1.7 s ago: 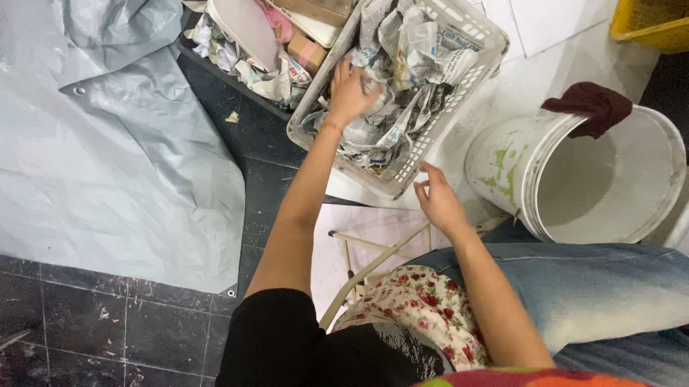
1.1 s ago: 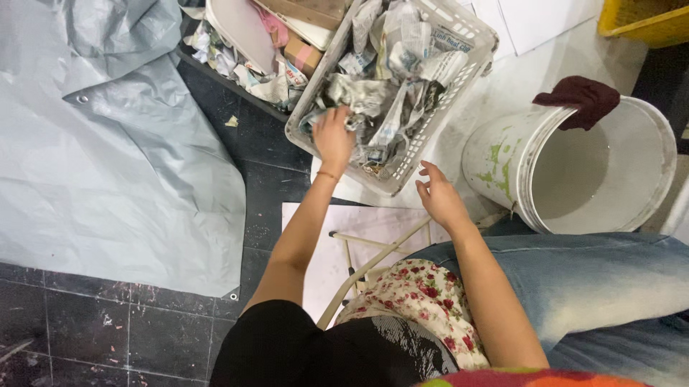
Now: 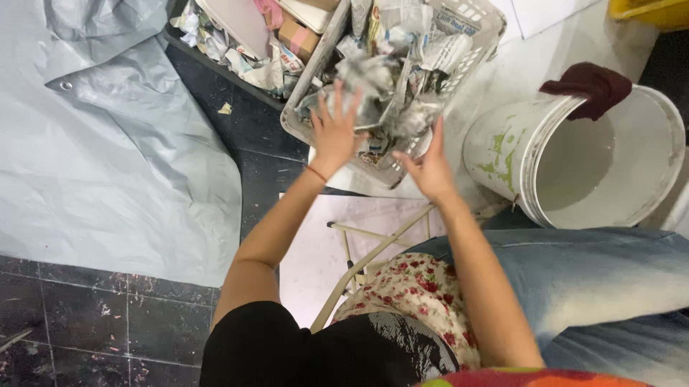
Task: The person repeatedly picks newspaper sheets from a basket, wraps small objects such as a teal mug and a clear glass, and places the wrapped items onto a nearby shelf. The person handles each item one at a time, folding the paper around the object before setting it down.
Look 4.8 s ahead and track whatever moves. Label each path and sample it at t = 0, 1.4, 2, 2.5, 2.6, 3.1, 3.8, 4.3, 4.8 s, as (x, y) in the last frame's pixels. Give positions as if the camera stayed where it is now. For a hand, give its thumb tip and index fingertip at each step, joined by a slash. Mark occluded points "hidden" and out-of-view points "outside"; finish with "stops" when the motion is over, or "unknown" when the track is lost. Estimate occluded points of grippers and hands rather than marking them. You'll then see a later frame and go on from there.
white plastic basket: (394, 77) (409, 123) (409, 122) (415, 129) stops
newspaper sheet with blue headline: hidden hidden hidden (398, 156) (404, 153) (422, 144) (601, 300) outside outside
left hand: (364, 136)/(356, 93) (396, 128)/(403, 123) (377, 159)/(388, 144) (393, 155)/(390, 153) (396, 153)/(396, 145) (386, 132)/(381, 131) (575, 288)/(605, 274) outside outside
right hand: (401, 160)/(444, 126) (446, 174)/(442, 164) (445, 174)/(443, 164) (428, 177)/(433, 160) (413, 177)/(422, 153) (446, 176)/(453, 166) (580, 306)/(592, 286) outside outside

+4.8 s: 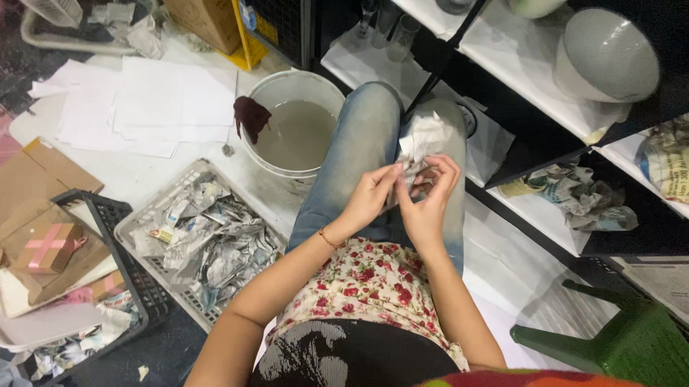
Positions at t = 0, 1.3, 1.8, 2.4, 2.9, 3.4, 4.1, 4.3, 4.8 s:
newspaper sheet with blue headline: (424, 145) (352, 130) (384, 111) (412, 94) (387, 77) (436, 161) (435, 225) (426, 231) (438, 212)
clear drinking glass: hidden hidden hidden hidden (424, 87) (508, 158) (484, 207) (483, 214) (479, 225)
left hand: (397, 170)/(410, 173) (318, 83)/(334, 81) unknown
right hand: (400, 179)/(426, 160) (382, 133)/(377, 129) unknown

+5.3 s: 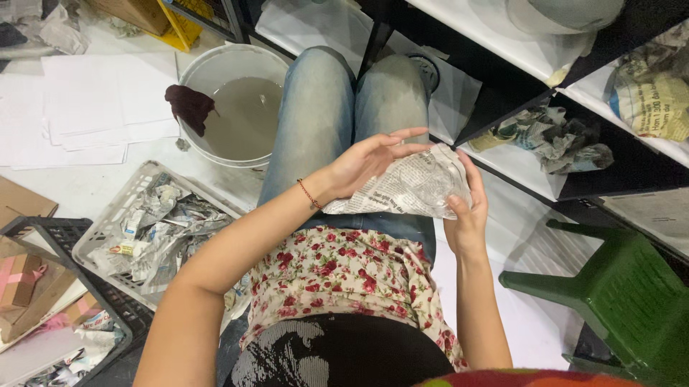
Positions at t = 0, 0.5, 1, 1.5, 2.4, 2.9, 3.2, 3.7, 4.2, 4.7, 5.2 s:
newspaper sheet with blue headline: (407, 188) (403, 177) (386, 164) (383, 160) (369, 183) (366, 188) (375, 193) (395, 185) (397, 194) (400, 183) (399, 182)
clear drinking glass: (436, 185) (441, 168) (427, 153) (424, 148) (414, 152) (398, 159) (402, 164) (403, 179) (403, 192) (411, 182) (406, 187)
left hand: (399, 138)/(432, 129) (380, 191)/(391, 182) (358, 172)/(353, 143) (355, 227)/(387, 202) (355, 229)/(375, 220) (369, 263)/(378, 238) (400, 168)/(416, 138) (383, 194)/(411, 161) (376, 203)/(409, 173) (394, 177)/(429, 167) (380, 190)/(420, 177)
right hand: (451, 196)/(459, 157) (460, 163)/(461, 146) (430, 145)/(440, 134) (435, 140)/(434, 133) (407, 166)/(429, 143) (389, 182)/(402, 166) (388, 185)/(398, 170) (398, 206)/(399, 194) (399, 213)/(417, 179) (410, 202)/(431, 180) (400, 205)/(410, 189)

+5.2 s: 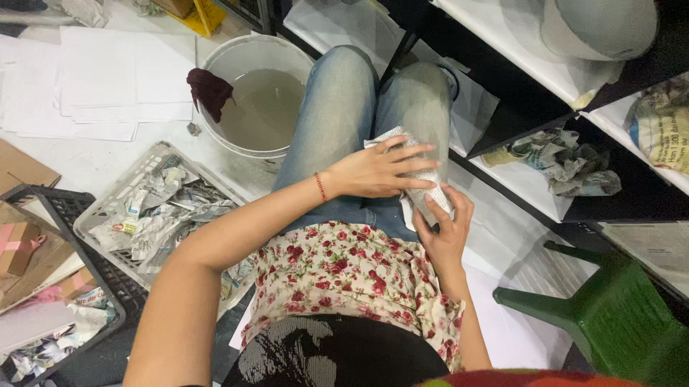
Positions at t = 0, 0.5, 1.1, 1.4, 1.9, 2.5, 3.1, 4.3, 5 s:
newspaper sheet with blue headline: (420, 188) (413, 190) (441, 194) (448, 209) (505, 235) (540, 238) (546, 225) (677, 93) hidden
clear drinking glass: (426, 193) (416, 192) (439, 203) (444, 214) (504, 238) (538, 240) (544, 227) (677, 93) hidden
left hand: (399, 194)/(444, 185) (400, 193)/(417, 151) (418, 215)/(429, 154) (430, 217)/(457, 184) (494, 245)/(503, 223) (552, 228)/(548, 219) (560, 228)/(557, 218) (609, 153)/(614, 108) (430, 181)/(452, 152)
right hand: (416, 211)/(430, 196) (412, 216)/(440, 181) (416, 220)/(460, 201) (413, 233)/(440, 202) (467, 248)/(500, 217) (502, 245)/(559, 226) (508, 234)/(554, 212) (637, 100)/outside (441, 181)/(460, 148)

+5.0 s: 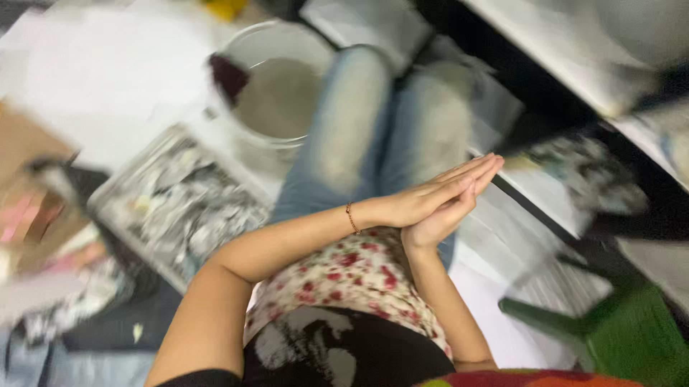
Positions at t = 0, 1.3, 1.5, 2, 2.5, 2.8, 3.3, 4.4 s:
torn newspaper sheet: hidden hidden hidden hidden (238, 201) (215, 174) (221, 177) (251, 149)
left hand: (464, 187)/(488, 162) (192, 205)/(191, 207) (177, 202)/(175, 204) (242, 214)/(246, 203) (239, 234)/(243, 217) (240, 221)/(250, 201) (220, 198)/(218, 197) (259, 196)/(249, 179)
right hand: (476, 188)/(496, 158) (239, 194)/(240, 191) (228, 192)/(220, 168) (245, 208)/(235, 192) (249, 203)/(247, 191) (236, 191)/(230, 164) (233, 170)/(234, 160) (289, 120)/(294, 109)

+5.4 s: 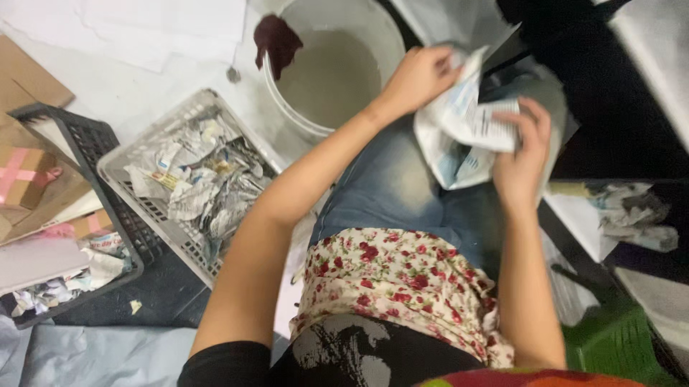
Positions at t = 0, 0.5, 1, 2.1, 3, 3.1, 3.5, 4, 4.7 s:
torn newspaper sheet: (465, 124) (524, 73) (504, 68) (504, 171) (514, 193) (508, 193) (511, 176) (518, 181) (516, 191)
clear glass with red sticker: hidden hidden hidden (648, 206) (581, 244) (543, 216) (507, 199) (513, 203) (513, 206)
left hand: (467, 67)/(447, 66) (528, 4)/(520, 5) (502, 5)/(499, 7) (497, 161)/(503, 100) (501, 203)/(505, 192) (491, 206)/(494, 196) (492, 205)/(492, 178) (487, 201)/(492, 178) (489, 204)/(527, 206)
right hand: (510, 149)/(503, 121) (467, 55)/(469, 41) (468, 45)/(473, 42) (632, 225)/(646, 226) (598, 251)/(614, 252) (562, 221)/(595, 220) (525, 182)/(534, 191) (494, 215)/(540, 201) (519, 219)/(528, 196)

